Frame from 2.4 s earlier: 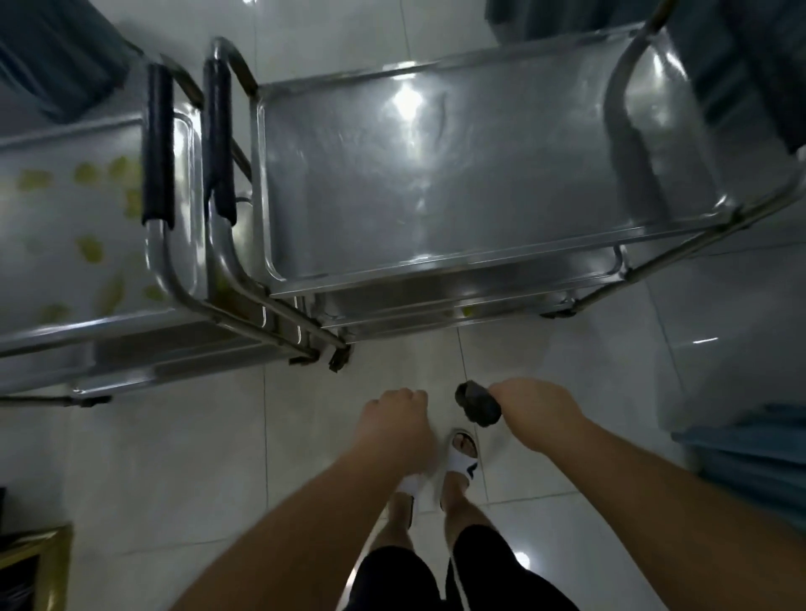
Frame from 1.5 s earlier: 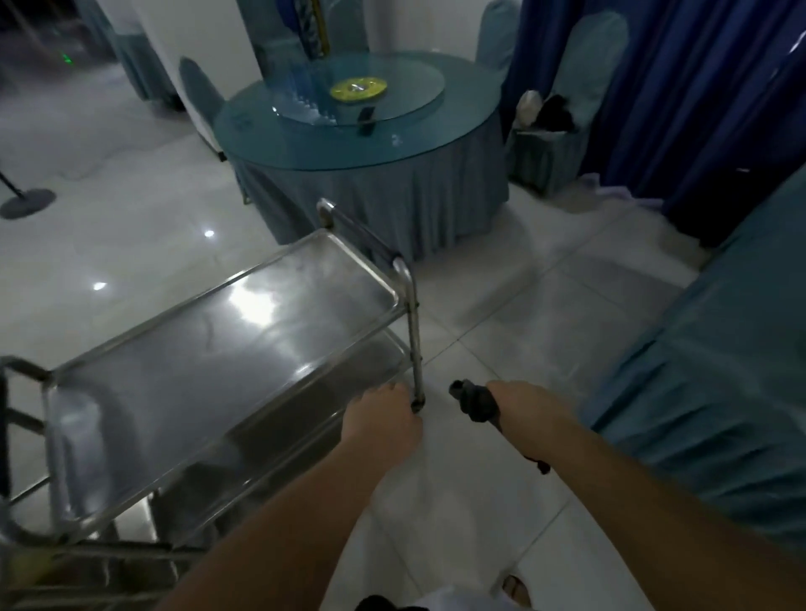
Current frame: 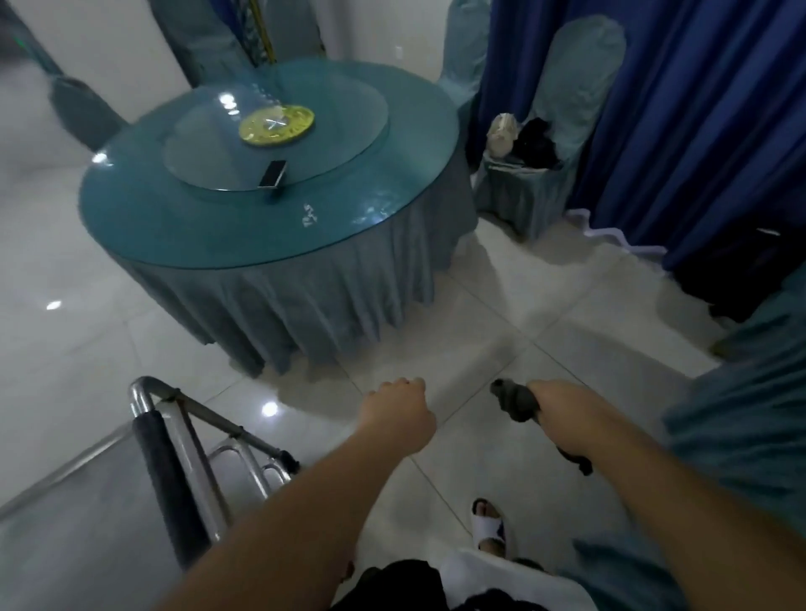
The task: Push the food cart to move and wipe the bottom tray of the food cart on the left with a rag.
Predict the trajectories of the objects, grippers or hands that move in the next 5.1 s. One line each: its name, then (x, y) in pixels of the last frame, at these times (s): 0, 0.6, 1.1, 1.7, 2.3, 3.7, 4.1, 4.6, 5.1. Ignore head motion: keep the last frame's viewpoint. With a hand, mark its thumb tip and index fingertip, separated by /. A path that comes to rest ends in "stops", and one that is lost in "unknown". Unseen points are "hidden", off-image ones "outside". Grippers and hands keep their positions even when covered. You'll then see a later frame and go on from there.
dark gray rag: (521, 403) (356, 317) (258, 269) (155, 220) (39, 259) outside (16, 392) (108, 445) (173, 476)
left hand: (425, 408)/(418, 388) (309, 351)/(297, 350) (203, 301)/(196, 305) (113, 260)/(102, 269) (11, 298)/(6, 309) (34, 362)/(53, 370) (88, 347)/(114, 355) (170, 405)/(194, 406) (208, 434)/(206, 429)
right hand: (544, 413)/(540, 407) (376, 315)/(369, 312) (269, 263)/(267, 267) (164, 210)/(162, 216) (51, 249)/(50, 253) outside (3, 393)/(12, 393) (101, 443)/(107, 449) (166, 476)/(173, 478)

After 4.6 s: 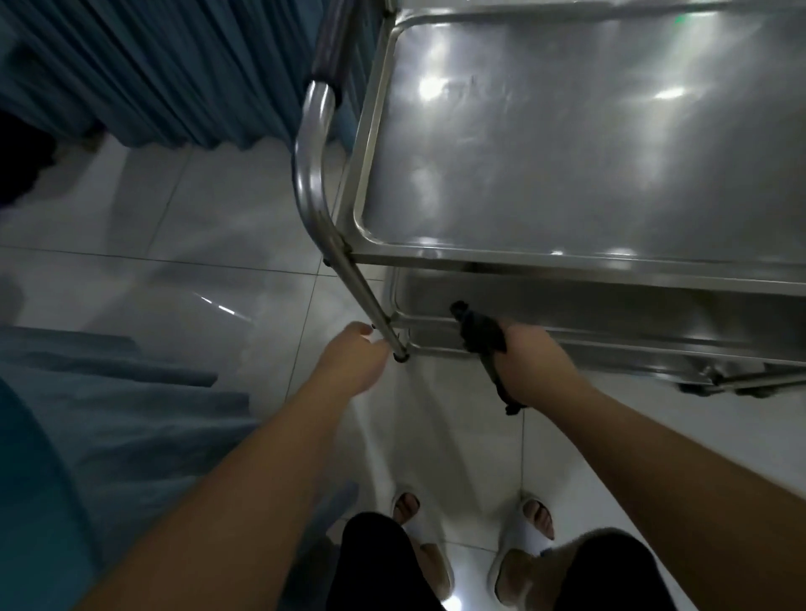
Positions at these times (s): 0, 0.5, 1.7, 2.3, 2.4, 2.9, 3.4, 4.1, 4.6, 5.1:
dark gray rag: (484, 336) (442, 266) (495, 264) (525, 249) (514, 232) (419, 274) (501, 252) (413, 295) (519, 315) (558, 314)
left hand: (386, 340)/(369, 327) (385, 293)/(377, 288) (376, 289)/(369, 296) (379, 291)/(373, 298) (379, 290)/(371, 297) (377, 288)/(369, 298) (379, 291)/(373, 296) (378, 291)/(374, 296) (394, 327)/(374, 327) (532, 313)/(525, 302)
right hand: (489, 344)/(490, 339) (450, 274)/(445, 269) (477, 255)/(505, 236) (497, 242)/(518, 217) (487, 225)/(512, 203) (395, 275)/(398, 243) (474, 245)/(493, 221) (391, 302)/(390, 272) (497, 314)/(503, 280) (537, 313)/(544, 281)

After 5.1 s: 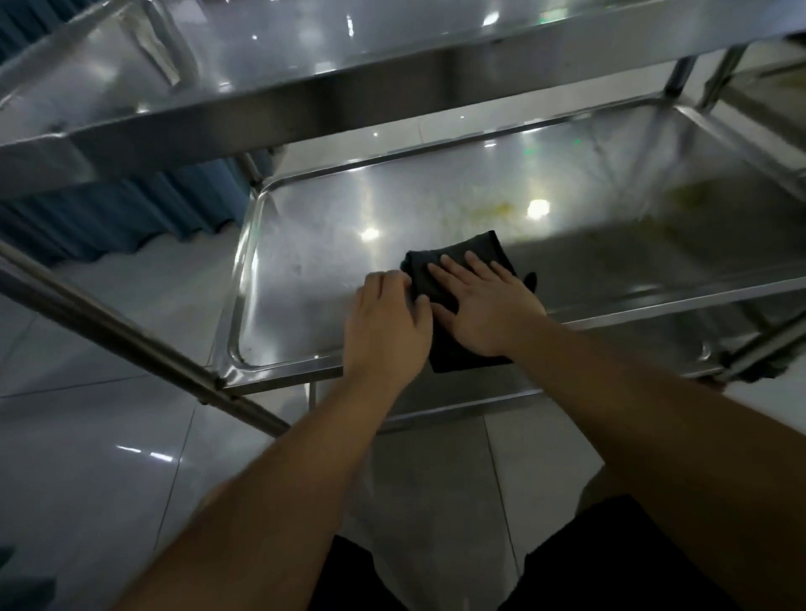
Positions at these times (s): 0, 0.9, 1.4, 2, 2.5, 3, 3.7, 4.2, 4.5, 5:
dark gray rag: (463, 297) (551, 286) (698, 246) (795, 224) (621, 251) (685, 190) (758, 213) (481, 227) (650, 204) (428, 229)
left hand: (419, 297)/(408, 286) (444, 296)/(419, 287) (451, 292)/(429, 275) (449, 297)/(429, 277) (452, 298)/(432, 280) (457, 296)/(438, 286) (461, 293)/(432, 281) (454, 288)/(434, 282) (456, 289)/(431, 277) (444, 285)/(412, 265)
right hand: (430, 299)/(434, 259) (531, 288)/(518, 250) (652, 232)/(677, 206) (748, 215)/(759, 184) (603, 263)/(586, 223) (645, 181)/(680, 166) (733, 206)/(760, 191) (457, 239)/(454, 206) (623, 204)/(631, 176) (408, 247)/(407, 216)

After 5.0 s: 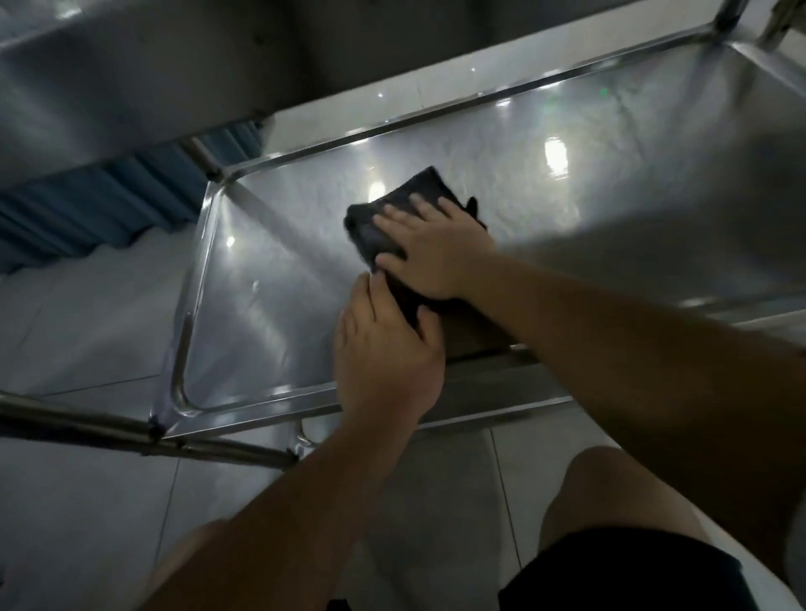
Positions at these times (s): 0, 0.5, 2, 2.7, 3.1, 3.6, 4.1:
dark gray rag: (405, 229) outside (539, 329) (452, 498) (432, 430) (375, 392) (316, 421)
left hand: (420, 307)/(384, 278) (430, 309)/(393, 291) (440, 315)/(385, 278) (381, 434)/(370, 381) (351, 484)/(355, 449) (334, 482)/(331, 461) (304, 463)/(290, 458)
right hand: (380, 255)/(381, 212) (793, 223)/outside (541, 378)/(525, 317) (464, 517)/(440, 469) (425, 430)/(436, 419) (363, 381)/(373, 380) (290, 444)/(293, 413)

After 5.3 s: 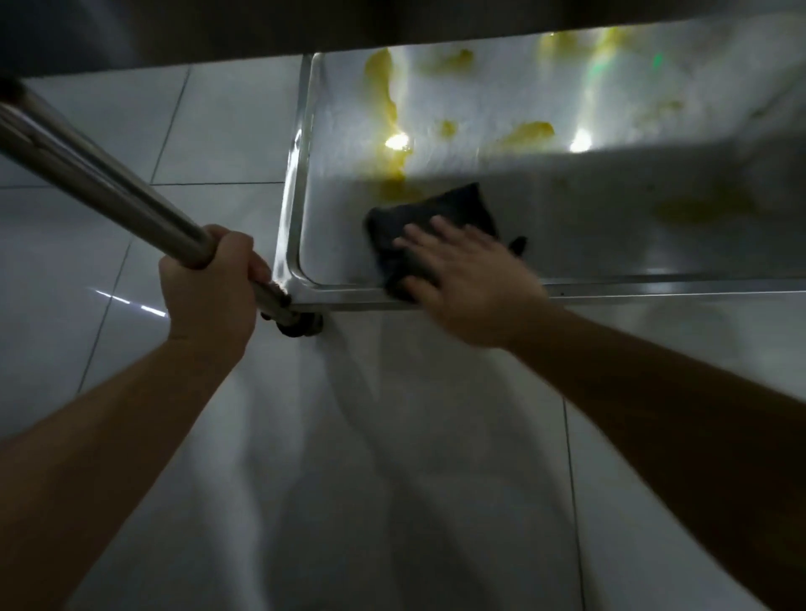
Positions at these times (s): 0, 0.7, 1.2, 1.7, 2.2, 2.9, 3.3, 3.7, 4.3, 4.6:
dark gray rag: (435, 239) (351, 201) (596, 149) (296, 204) (468, 159) (436, 235) (606, 235) (778, 228) (754, 241) outside
left hand: (246, 249)/(243, 251) (241, 249)/(234, 252) (247, 246)/(236, 254) (251, 248)/(243, 256) (243, 248)/(236, 253) (302, 332)/(279, 309) (456, 330)/(459, 322) (541, 258)/(538, 228) (636, 249)/(614, 201) (640, 251)/(617, 200)
right hand: (407, 276)/(401, 235) (308, 223)/(321, 179) (538, 139)/(582, 127) (268, 270)/(250, 241) (422, 173)/(435, 140) (419, 276)/(401, 234) (597, 273)/(567, 227) (768, 268)/(733, 215) (720, 283)/(698, 237) outside

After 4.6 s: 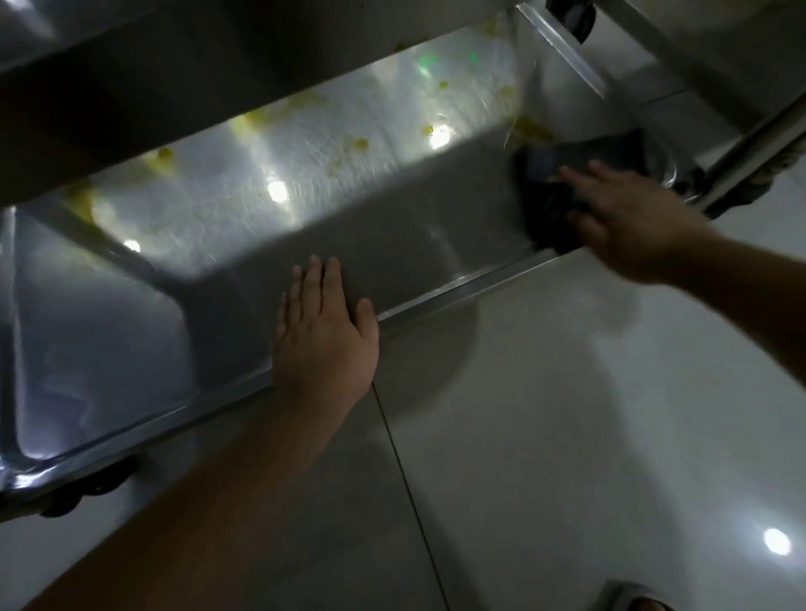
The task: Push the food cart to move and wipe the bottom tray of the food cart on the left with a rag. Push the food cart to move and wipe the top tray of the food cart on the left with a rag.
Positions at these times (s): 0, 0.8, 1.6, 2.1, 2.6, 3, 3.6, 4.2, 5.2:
dark gray rag: (579, 189) (581, 174) (597, 132) (337, 214) (430, 201) (504, 213) (406, 253) (474, 241) outside
left hand: (356, 299)/(324, 258) (355, 301)/(322, 258) (356, 304)/(326, 263) (348, 301)/(322, 268) (238, 331)/(210, 301) (234, 335)/(206, 301) (240, 336)/(208, 301) (242, 339)/(210, 306) outside
right hand: (571, 215)/(569, 171) (573, 188)/(573, 146) (553, 139)/(568, 103) (322, 246)/(309, 219) (388, 224)/(398, 186) (517, 249)/(507, 205) (407, 310)/(395, 266) (454, 283)/(461, 249) outside

